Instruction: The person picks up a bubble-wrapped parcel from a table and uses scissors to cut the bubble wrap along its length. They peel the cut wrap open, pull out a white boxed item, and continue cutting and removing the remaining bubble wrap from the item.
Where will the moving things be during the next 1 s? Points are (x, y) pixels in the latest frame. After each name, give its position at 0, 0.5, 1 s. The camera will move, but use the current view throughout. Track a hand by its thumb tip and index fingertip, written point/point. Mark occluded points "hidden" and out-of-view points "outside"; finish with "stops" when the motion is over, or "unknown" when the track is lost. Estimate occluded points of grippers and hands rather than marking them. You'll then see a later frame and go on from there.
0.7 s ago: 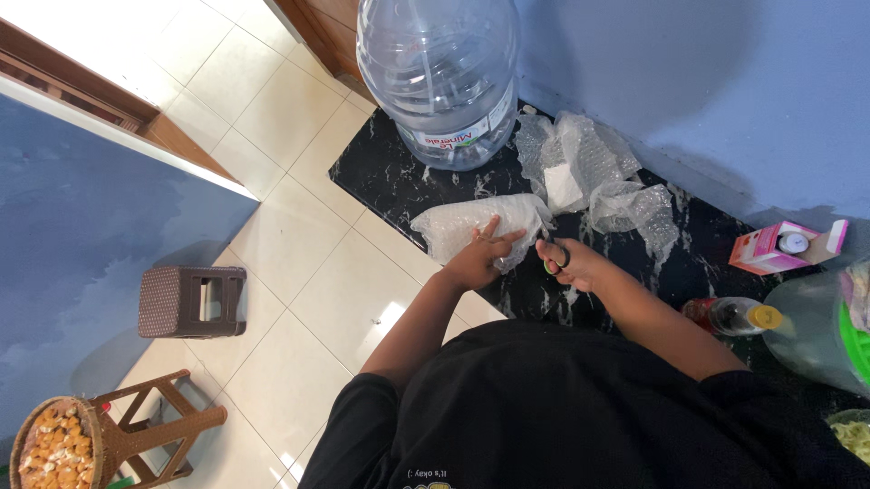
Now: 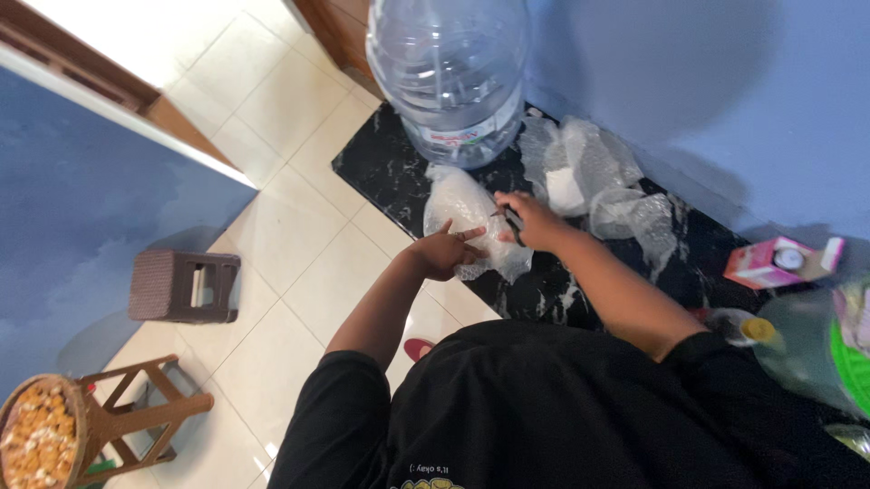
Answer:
left hand: (452, 271)/(475, 270) (464, 238)/(425, 240) (489, 222)/(466, 219)
right hand: (491, 239)/(492, 196) (485, 239)/(500, 200) (485, 247)/(514, 218)

